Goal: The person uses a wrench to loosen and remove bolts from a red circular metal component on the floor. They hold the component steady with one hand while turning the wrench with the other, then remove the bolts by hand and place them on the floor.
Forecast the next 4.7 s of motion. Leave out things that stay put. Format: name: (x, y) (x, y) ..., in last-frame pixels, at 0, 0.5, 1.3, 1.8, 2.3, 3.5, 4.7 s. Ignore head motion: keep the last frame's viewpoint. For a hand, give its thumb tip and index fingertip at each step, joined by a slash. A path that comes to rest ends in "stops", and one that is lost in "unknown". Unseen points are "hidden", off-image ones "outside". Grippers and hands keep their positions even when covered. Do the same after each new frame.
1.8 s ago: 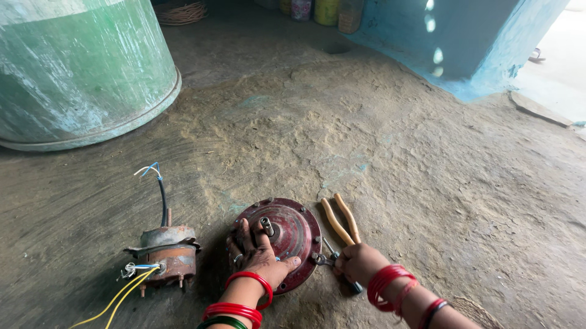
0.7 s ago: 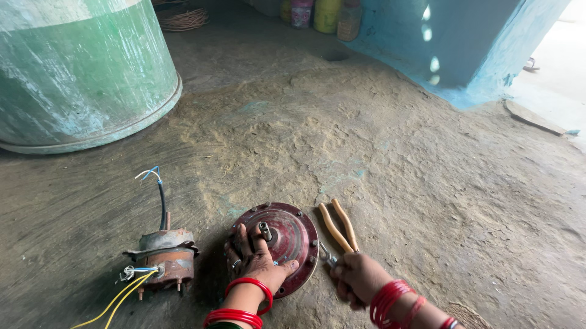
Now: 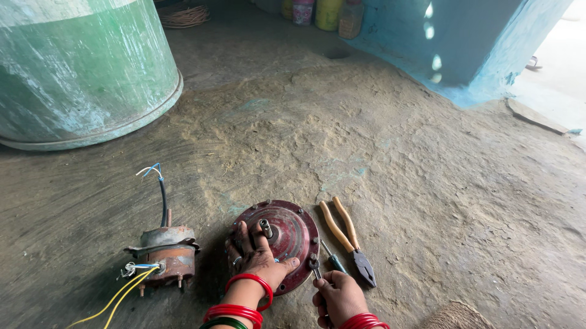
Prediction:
metal wrench: (319, 277) (320, 278) (330, 265) (328, 245) (338, 270) (322, 277) (350, 238)
right hand: (317, 279)/(315, 285) (319, 279)/(317, 288) (335, 264)/(332, 270) (333, 243)/(326, 244) (335, 270)/(334, 277) (323, 278)/(320, 286) (342, 242)/(342, 245)

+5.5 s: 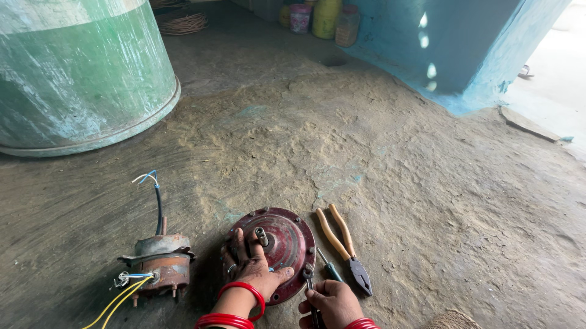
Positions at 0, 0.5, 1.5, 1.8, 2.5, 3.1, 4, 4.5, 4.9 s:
metal wrench: (310, 288) (311, 287) (324, 279) (329, 266) (341, 274) (321, 293) (314, 288) (319, 284) (325, 267)
right hand: (307, 288)/(306, 295) (309, 288)/(309, 293) (329, 284)/(327, 284) (334, 267)/(333, 266) (339, 273)/(337, 275) (324, 297)/(323, 307) (314, 289)/(310, 301) (320, 284)/(320, 298) (329, 271)/(331, 276)

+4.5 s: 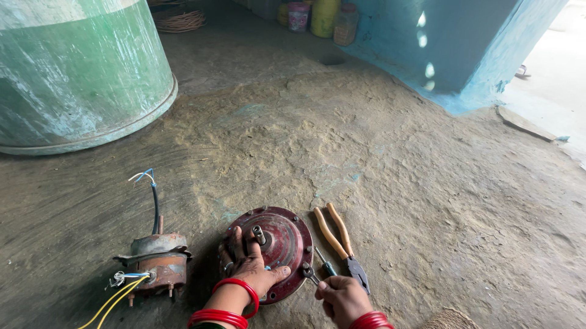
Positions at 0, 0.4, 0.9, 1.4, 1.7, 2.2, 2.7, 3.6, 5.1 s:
metal wrench: (318, 282) (324, 266) (321, 252) (324, 287) (309, 291) (307, 289) (319, 283) (334, 281) (300, 287)
right hand: (318, 283)/(319, 297) (327, 269)/(329, 274) (325, 252)/(326, 251) (323, 290)/(324, 302) (305, 294)/(307, 304) (303, 290)/(302, 299) (325, 285)/(324, 295) (333, 286)/(332, 294) (299, 286)/(295, 290)

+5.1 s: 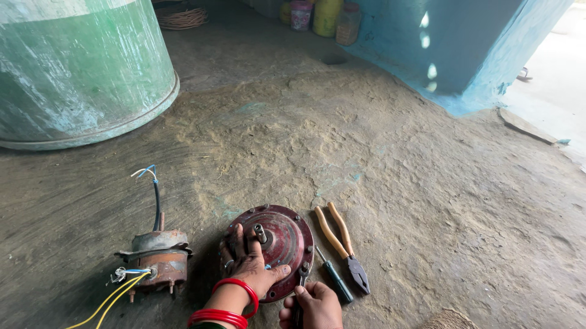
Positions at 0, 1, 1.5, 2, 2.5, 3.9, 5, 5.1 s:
metal wrench: (301, 286) (314, 287) (321, 291) (317, 288) (320, 283) (312, 293) (311, 282) (313, 281)
right hand: (299, 285)/(296, 289) (316, 289)/(315, 308) (323, 297)/(318, 296) (320, 295)/(317, 301) (323, 286)/(329, 293) (309, 298)/(311, 305) (307, 284)/(308, 291) (311, 282)/(312, 290)

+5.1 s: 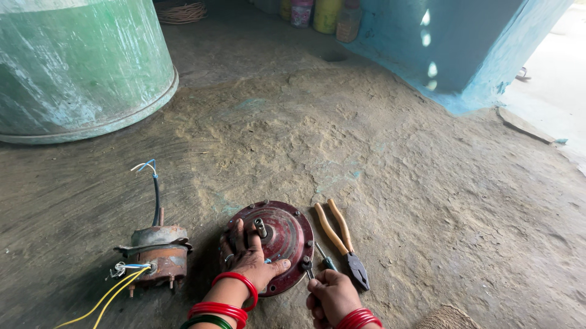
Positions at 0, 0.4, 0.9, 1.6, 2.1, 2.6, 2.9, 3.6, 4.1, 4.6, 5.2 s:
metal wrench: (311, 277) (322, 267) (325, 256) (312, 289) (304, 286) (306, 286) (309, 284) (313, 276) (320, 268) (325, 262) (326, 244)
left hand: (289, 262)/(250, 221) (289, 263)/(249, 221) (288, 267)/(251, 222) (287, 267)/(249, 221) (286, 265)/(249, 220) (286, 266)/(249, 219) (287, 265)/(249, 220) (294, 250)/(255, 224) (287, 236)/(257, 216) (277, 231)/(256, 217) (278, 232)/(258, 217)
right hand: (309, 278)/(310, 286) (326, 268)/(327, 277) (328, 254)/(331, 258) (310, 295)/(311, 300) (299, 292)/(299, 295) (302, 292)/(302, 294) (305, 291)/(305, 293) (312, 283)/(308, 291) (325, 275)/(320, 283) (333, 267)/(328, 273) (332, 241)/(333, 240)

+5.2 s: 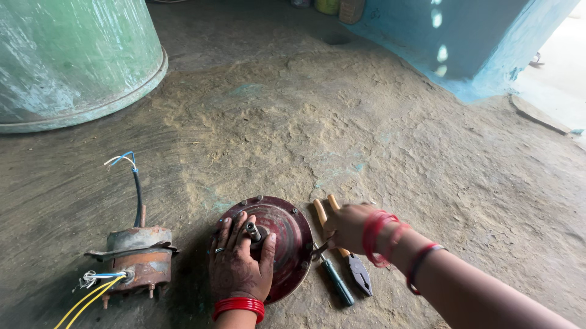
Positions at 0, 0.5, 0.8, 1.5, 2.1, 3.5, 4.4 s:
metal wrench: (325, 246) (321, 291) (316, 290) (311, 285) (320, 273) (351, 268) (310, 285)
right hand: (332, 242)/(333, 240) (322, 293)/(319, 306) (315, 292)/(312, 303) (310, 288)/(306, 297) (324, 276)/(323, 285) (347, 273)/(348, 282) (312, 292)/(312, 298)

